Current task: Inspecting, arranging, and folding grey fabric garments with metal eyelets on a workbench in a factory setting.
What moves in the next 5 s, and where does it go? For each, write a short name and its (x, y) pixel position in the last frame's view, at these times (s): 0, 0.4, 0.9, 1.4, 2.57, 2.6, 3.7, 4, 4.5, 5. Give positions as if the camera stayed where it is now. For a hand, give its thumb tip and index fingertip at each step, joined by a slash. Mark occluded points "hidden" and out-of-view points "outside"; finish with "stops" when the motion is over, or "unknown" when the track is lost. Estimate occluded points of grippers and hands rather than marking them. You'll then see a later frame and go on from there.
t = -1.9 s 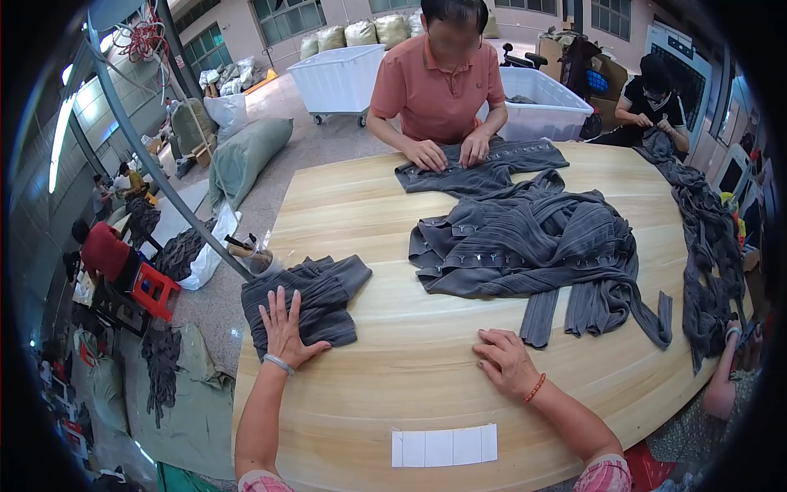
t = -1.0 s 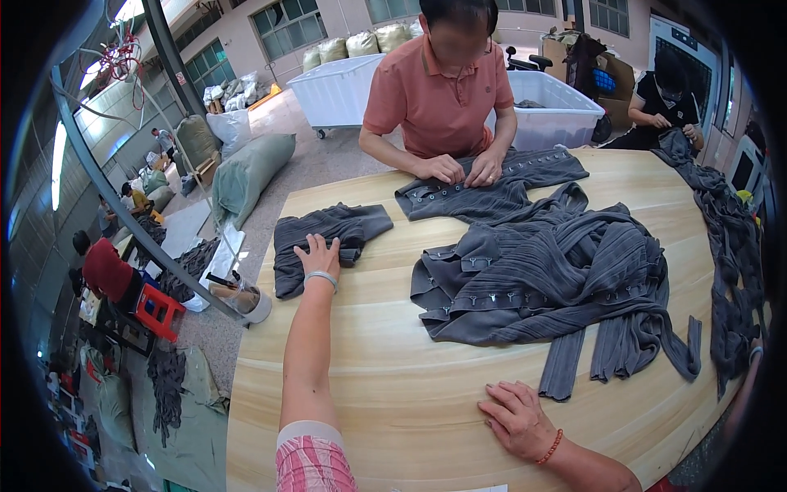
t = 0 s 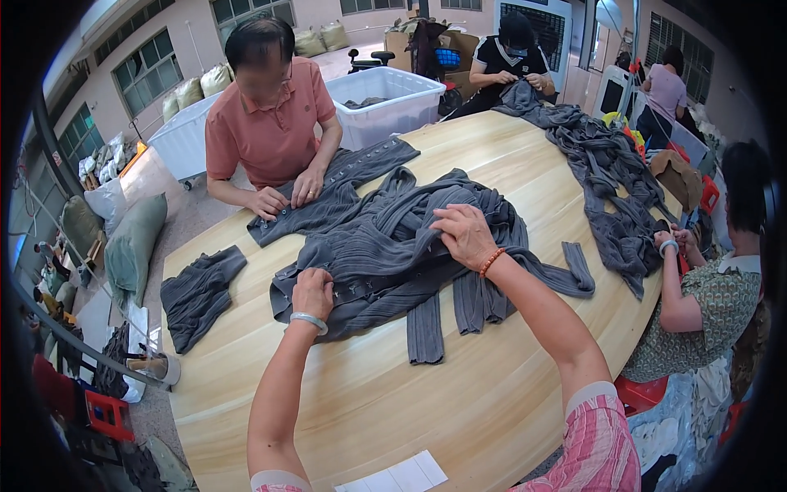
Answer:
grey long-sleeved eyelet top: (391, 252) (444, 271) (559, 315) (618, 479) (356, 439) (359, 442) (366, 438) (359, 439) (382, 449) (373, 465)
left hand: (330, 285)/(327, 279) (398, 310)/(381, 259) (490, 364)/(480, 337) outside outside outside (451, 475)/(429, 445) (453, 379)/(409, 328) (423, 370)/(393, 340) (394, 371)/(383, 364)
right hand: (442, 234)/(435, 226) (505, 214)/(493, 203) (646, 228)/(627, 206) (650, 207)/(643, 184) (510, 457)/(519, 453) (506, 467)/(515, 463) (497, 412)/(497, 401) (492, 429)/(489, 417) (491, 412)/(483, 403) (495, 414)/(485, 406)

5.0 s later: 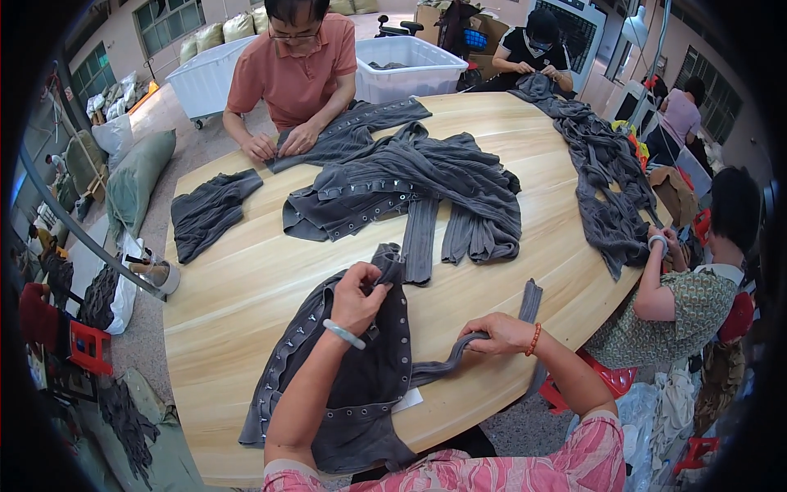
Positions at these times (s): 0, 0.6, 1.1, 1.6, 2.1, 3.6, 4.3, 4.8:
grey long-sleeved eyelet top: (357, 369) (360, 363) (374, 360) (355, 380) (345, 355) (388, 366) stops
left hand: (386, 286)/(377, 279) (476, 365)/(483, 351) (311, 367)/(285, 340) (288, 401)/(279, 382) (296, 390)/(272, 366) (347, 284)/(326, 258) stops
right hand: (471, 346)/(463, 339) (320, 189)/(314, 181) (349, 133)/(338, 128) (371, 94)/(360, 95) (368, 253)/(344, 221) (405, 263)/(409, 267) (412, 255)/(414, 253) (408, 221)/(412, 221)

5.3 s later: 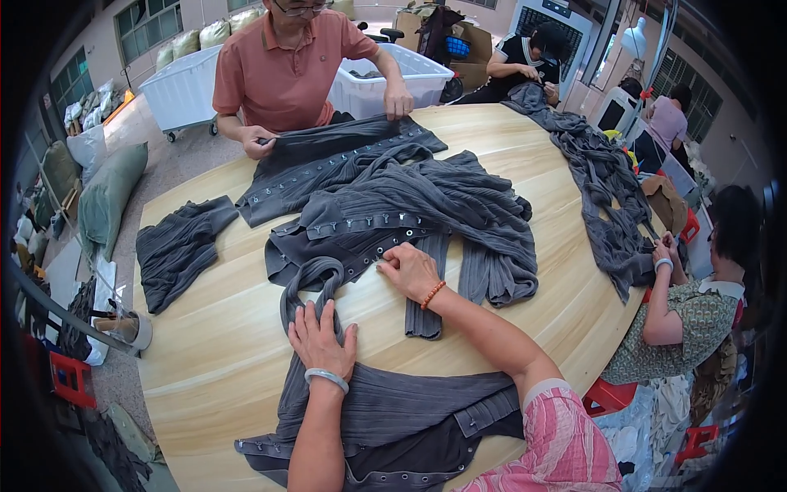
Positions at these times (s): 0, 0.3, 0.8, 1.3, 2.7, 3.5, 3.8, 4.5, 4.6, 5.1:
right hand: (384, 265)/(388, 262) (384, 270)/(387, 269) (380, 263)/(388, 261) (399, 327)/(401, 325) (543, 360)/(547, 358) (585, 356)/(587, 354) (493, 266)/(499, 246) (454, 212)/(460, 201) (456, 230)/(463, 220) (466, 272)/(472, 270)

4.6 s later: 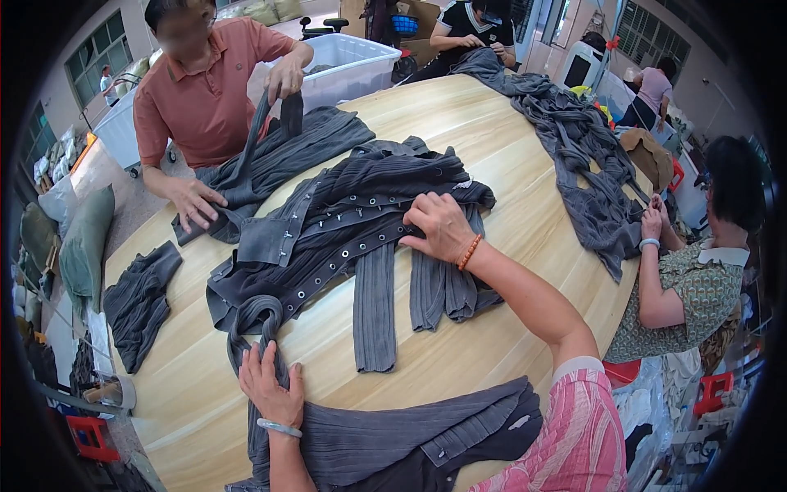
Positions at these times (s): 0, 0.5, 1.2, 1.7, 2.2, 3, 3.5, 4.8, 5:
right hand: (405, 235)/(412, 222) (422, 284)/(428, 280) (567, 318)/(575, 319) (438, 208)/(444, 211) (460, 231)/(465, 228) (481, 266)/(487, 265) (453, 239)/(454, 236) (466, 246)/(467, 234) (458, 245)/(459, 237)

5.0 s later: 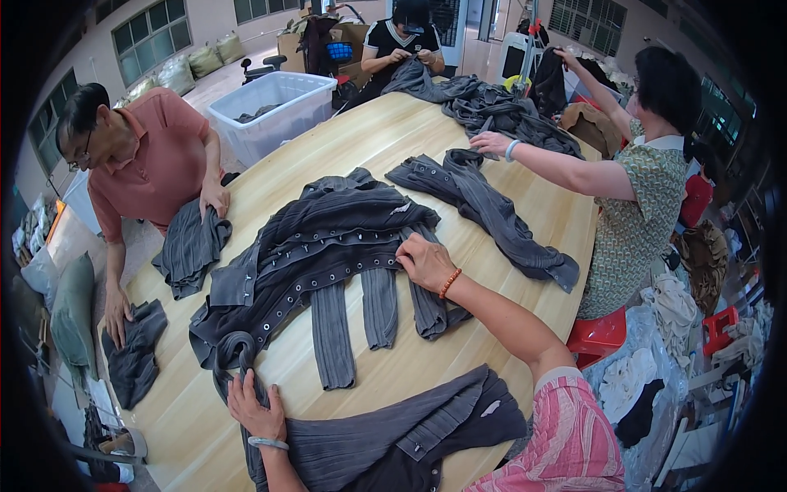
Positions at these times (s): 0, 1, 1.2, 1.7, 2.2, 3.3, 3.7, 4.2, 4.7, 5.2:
grey long-sleeved eyelet top: (381, 445) (365, 463) (363, 461) (374, 469) (362, 471) (361, 473) (357, 483) (350, 483) (361, 460) (359, 469)
left hand: (272, 392)/(248, 374) (288, 385)/(262, 369) (282, 384)/(255, 369) (282, 407)/(247, 398) (279, 403)/(244, 394) (284, 402)/(249, 391) outside outside outside outside
right hand: (400, 259)/(400, 252) (422, 272)/(417, 263) (423, 281)/(419, 273) (394, 330)/(404, 326) (305, 313)/(299, 301) (428, 436)/(416, 416) (464, 398)/(453, 381) (436, 359)/(425, 357) (430, 371)/(430, 364) (488, 414)/(477, 412)

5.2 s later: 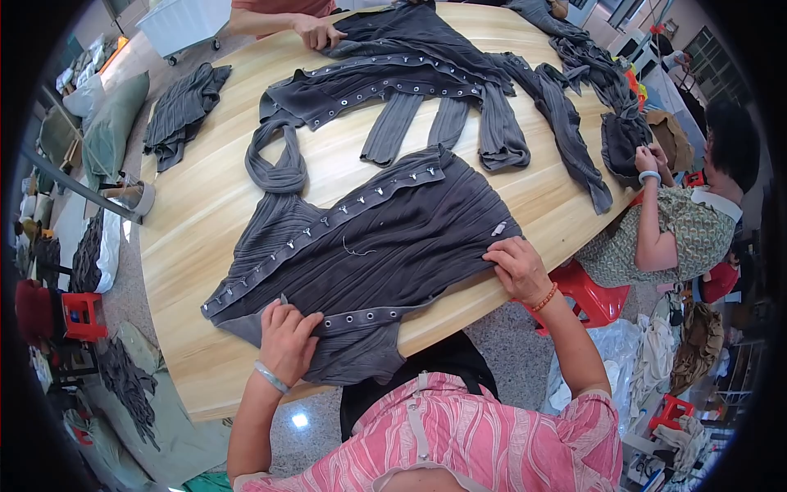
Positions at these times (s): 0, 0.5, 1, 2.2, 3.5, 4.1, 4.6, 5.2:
grey long-sleeved eyelet top: (363, 258) (377, 286) (372, 281) (370, 282) (381, 284) (377, 268) (366, 260) (370, 261)
left hand: (313, 343)/(320, 317) (283, 416)/(286, 406) (252, 381)/(245, 376) (243, 327)/(241, 320) (330, 238)/(333, 229) (305, 224)/(307, 215) (388, 330)/(397, 295) (473, 289)/(474, 259)
right hand: (497, 266)/(490, 255) (514, 332)/(511, 304) (526, 288)/(518, 274) (482, 198)/(489, 201) (472, 226)/(474, 222) (481, 213)/(480, 208) (480, 230)/(483, 215) (441, 169)/(444, 162)

